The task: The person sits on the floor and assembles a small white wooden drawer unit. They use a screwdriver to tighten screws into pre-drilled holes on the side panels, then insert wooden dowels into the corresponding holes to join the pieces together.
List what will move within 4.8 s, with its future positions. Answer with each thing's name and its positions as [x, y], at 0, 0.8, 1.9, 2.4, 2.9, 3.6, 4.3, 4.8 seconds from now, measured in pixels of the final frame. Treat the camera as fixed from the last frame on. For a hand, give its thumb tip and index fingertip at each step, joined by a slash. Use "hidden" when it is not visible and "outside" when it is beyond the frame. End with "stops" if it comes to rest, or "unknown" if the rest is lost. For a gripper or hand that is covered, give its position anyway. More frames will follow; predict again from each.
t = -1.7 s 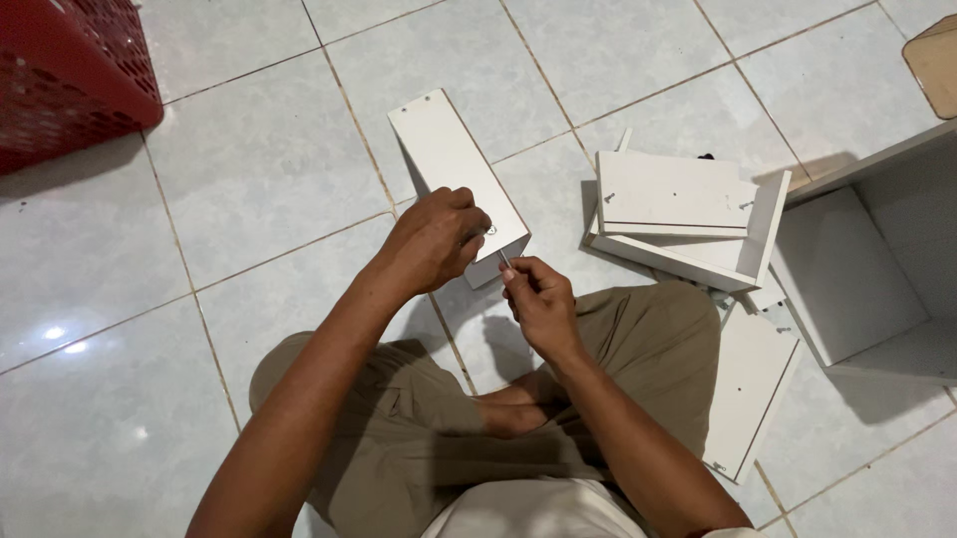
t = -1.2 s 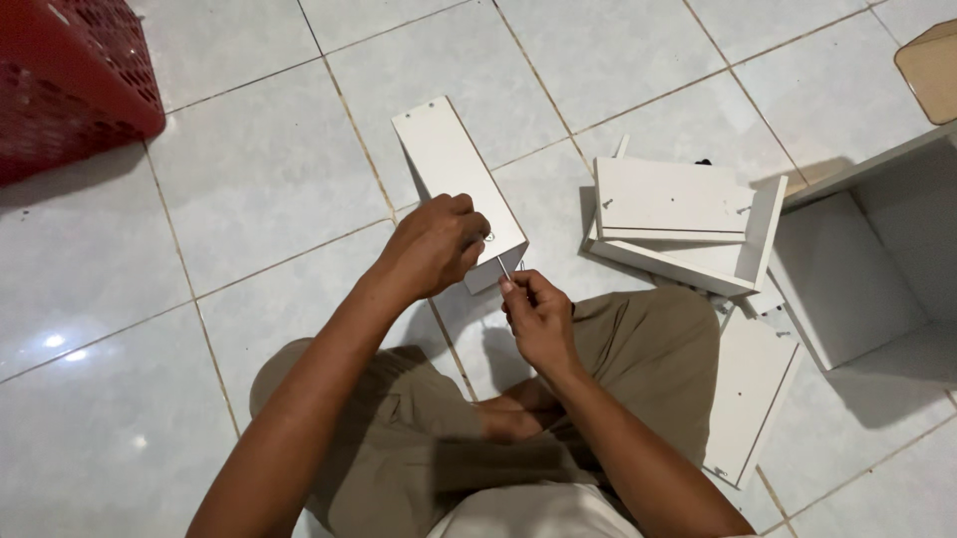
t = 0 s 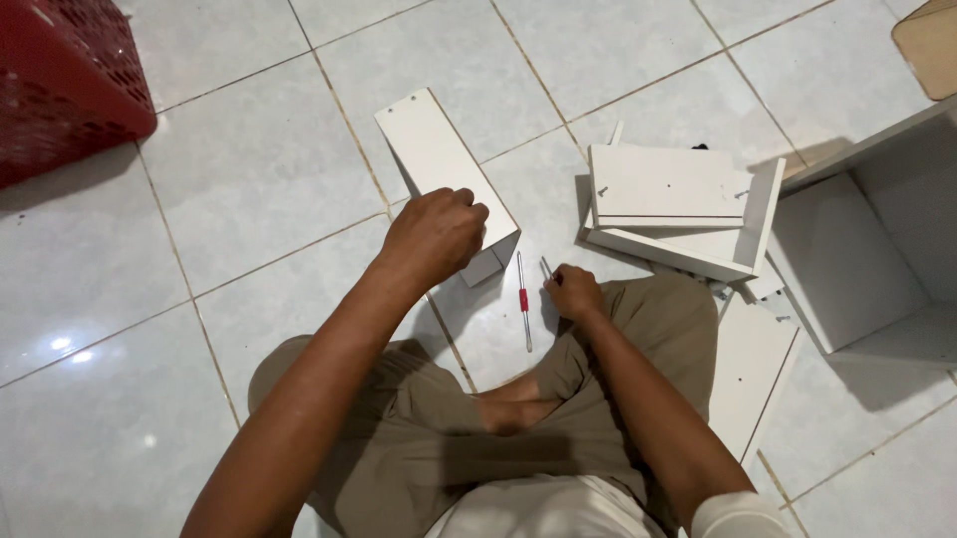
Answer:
white wooden drawer: [446, 179] [454, 185] [446, 184] [445, 185] [442, 185] [443, 177] [432, 173] [426, 180]
red-grip double-ended screwdriver: [523, 300] [523, 300] hidden hidden hidden hidden hidden [598, 262]
black-handled screwdriver: [556, 279] [584, 281] [510, 273] [509, 270] [518, 269] [501, 275] [499, 279] [501, 284]
left hand: [475, 227]/[467, 231] [454, 228]/[436, 212] [467, 230]/[471, 230] [468, 230]/[469, 235] [470, 231]/[472, 235] [488, 249]/[474, 229] [496, 250]/[469, 226] [497, 255]/[468, 227]
right hand: [547, 282]/[556, 280] [573, 277]/[567, 268] [500, 263]/[494, 259] [506, 261]/[493, 263] [507, 263]/[503, 252] [511, 255]/[500, 251] [512, 293]/[531, 289] [588, 256]/[591, 257]

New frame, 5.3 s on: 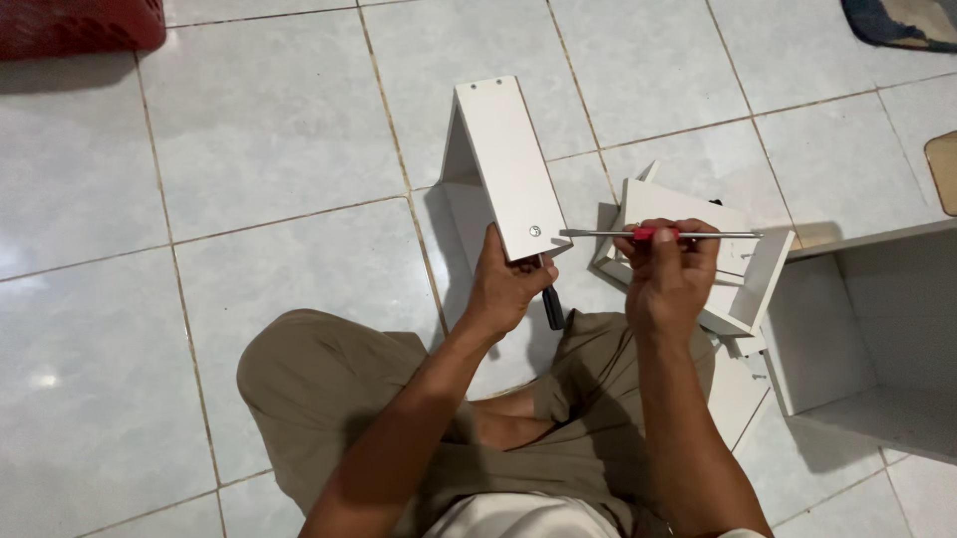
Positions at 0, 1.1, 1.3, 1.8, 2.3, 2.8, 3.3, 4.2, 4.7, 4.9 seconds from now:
white wooden drawer: [504, 176] [516, 176] [512, 175] [509, 174] [506, 173] [505, 170] [514, 174] [487, 171] [471, 168] [472, 170]
red-grip double-ended screwdriver: [658, 233] [676, 245] [685, 262] [572, 319] [568, 314] [564, 313] [505, 321] [468, 309] [461, 324] [464, 321]
black-handled screwdriver: [549, 297] [552, 298] [551, 298] [545, 293] [542, 285] [540, 283] [492, 293] [455, 286] [447, 294] [450, 294]
left hand: [555, 266]/[531, 238] [557, 267]/[537, 235] [556, 267]/[534, 233] [537, 253]/[528, 239] [526, 246]/[526, 246] [515, 229]/[482, 174] [497, 228]/[507, 189] [459, 221]/[474, 219] [441, 217]/[423, 182] [446, 218]/[434, 193]
right hand: [667, 228]/[679, 222] [688, 242]/[703, 238] [700, 249]/[703, 242] [539, 305]/[541, 281] [545, 296]/[538, 273] [540, 300]/[539, 275] [479, 307]/[493, 271] [435, 299]/[458, 255] [430, 313]/[448, 272] [433, 311]/[453, 270]

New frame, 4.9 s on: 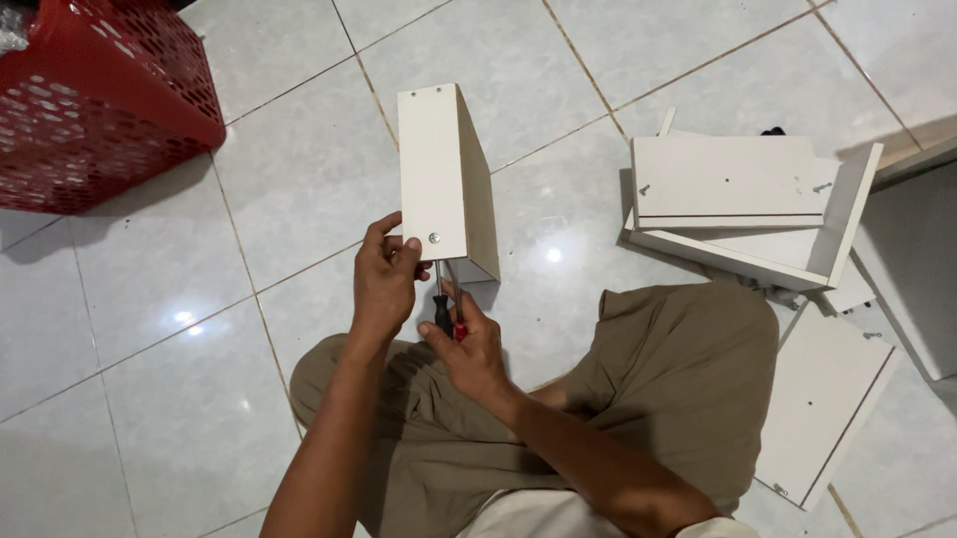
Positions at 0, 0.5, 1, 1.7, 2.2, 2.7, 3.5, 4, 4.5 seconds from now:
white wooden drawer: [444, 182] [444, 178] [444, 178] [511, 205] [508, 188] [527, 222] [555, 227] stops
red-grip double-ended screwdriver: [461, 329] [467, 324] [540, 163] [614, 174] [611, 151] [648, 200] [682, 221] [683, 221] [719, 232]
black-handled screwdriver: [441, 306] [449, 304] [437, 274] [406, 252] [402, 214] [414, 231] [435, 239] [439, 236] [444, 239]
left hand: [415, 238]/[407, 217] [439, 284]/[441, 274] [433, 272]/[440, 261] [429, 250]/[433, 256] [414, 215]/[425, 209] [430, 232]/[444, 222] [457, 237]/[447, 248] [456, 237]/[453, 245] [464, 237]/[457, 239]
right hand: [424, 325]/[443, 282] [434, 320]/[450, 275] [494, 175]/[518, 134] [561, 174]/[594, 144] [557, 152]/[588, 133] [596, 191]/[621, 184] [630, 207]/[658, 197] [628, 207]/[654, 199] [760, 197]/[710, 196]

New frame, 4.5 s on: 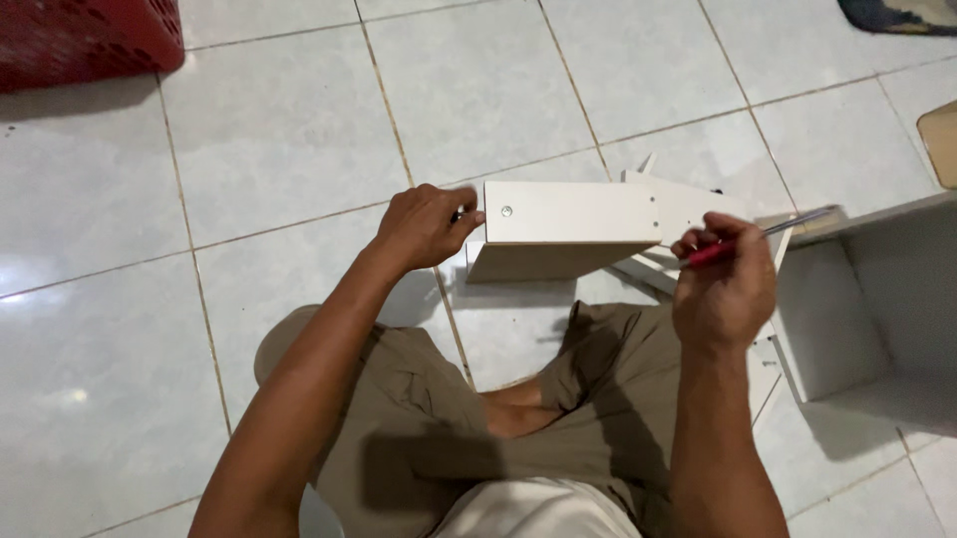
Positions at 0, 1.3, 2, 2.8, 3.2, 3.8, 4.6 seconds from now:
white wooden drawer: [565, 226] [568, 220] [572, 219] [575, 220] [580, 218] [584, 216] [542, 181]
red-grip double-ended screwdriver: [715, 251] [571, 247] [584, 263] [566, 285] [594, 330] [530, 308] hidden
black-handled screwdriver: [456, 217] [459, 224] [468, 229] [469, 233] [478, 260] [491, 286] [562, 303]
left hand: [480, 218]/[467, 221] [487, 222]/[497, 177] [493, 225]/[497, 180] [493, 231]/[497, 188] [492, 258]/[476, 219] [501, 282]/[505, 285] [563, 303]/[517, 239]
right hand: [755, 228]/[711, 222] [576, 237]/[575, 246] [584, 261]/[590, 256] [560, 278]/[568, 280] [622, 290]/[608, 300] [540, 292]/[550, 297] [603, 253]/[599, 246]

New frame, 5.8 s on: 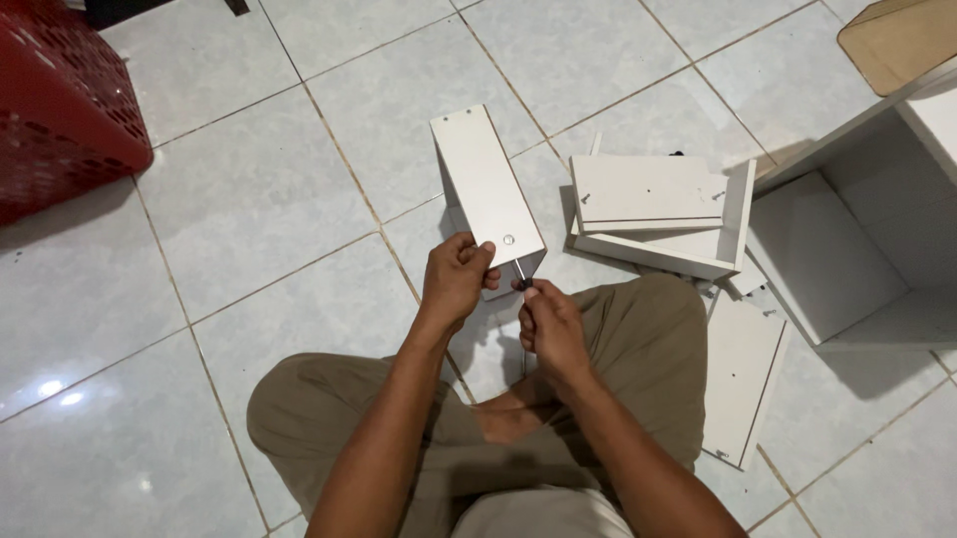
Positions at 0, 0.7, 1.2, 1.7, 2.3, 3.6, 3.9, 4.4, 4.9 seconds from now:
left hand: [489, 243]/[491, 251] [489, 241]/[494, 247] [488, 242]/[490, 247] [489, 242]/[492, 246] [491, 242]/[492, 244] [489, 238]/[488, 237] [490, 238]/[480, 235] [495, 237]/[495, 234] [500, 235]/[491, 241]
right hand: [526, 294]/[511, 288] [532, 292]/[525, 280] [529, 305]/[522, 294] [526, 294]/[520, 282] [529, 296]/[524, 278] [524, 286]/[514, 275] [529, 281]/[522, 269] [530, 277]/[518, 269] [537, 271]/[524, 268]

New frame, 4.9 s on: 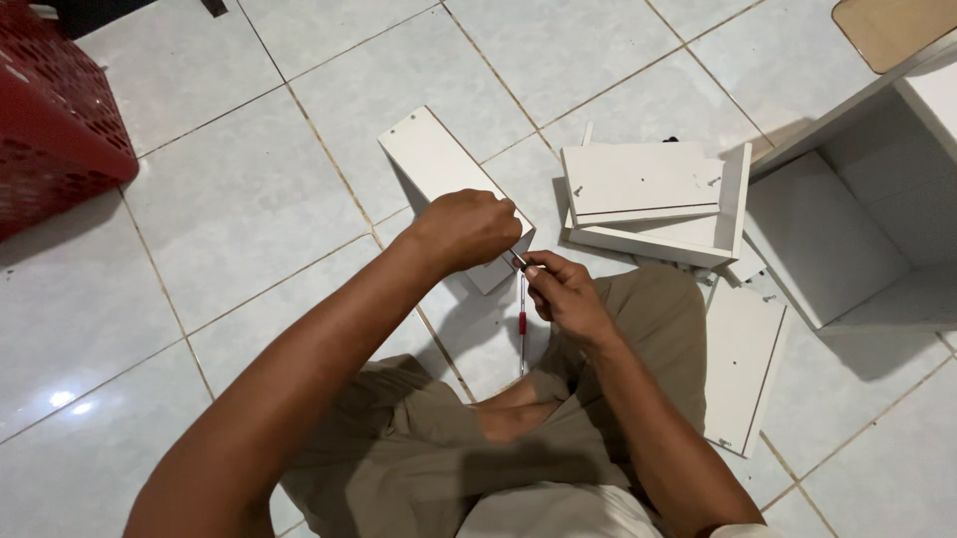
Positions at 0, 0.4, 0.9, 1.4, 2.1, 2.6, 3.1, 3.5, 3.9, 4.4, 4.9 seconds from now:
red-grip double-ended screwdriver: [522, 323] [522, 323] [522, 323] [522, 323] [522, 323] [564, 279] [491, 213] [476, 215] [457, 207] stops
black-handled screwdriver: [529, 269] [528, 267] [557, 291] [586, 282] [578, 261] [582, 260] [590, 185] [567, 182] [527, 165] [515, 177] [518, 175]
left hand: [489, 233]/[480, 240] [489, 233]/[478, 239] [479, 225]/[480, 212] [474, 232]/[488, 228] stops
right hand: [529, 269]/[516, 266] [527, 269]/[514, 266] [557, 299]/[549, 286] [582, 289]/[582, 264] [566, 268]/[568, 259] [571, 260]/[570, 262] [551, 173]/[558, 178] [529, 170]/[541, 179] [493, 169]/[511, 173] [484, 186]/[489, 170] [482, 182]/[481, 172]

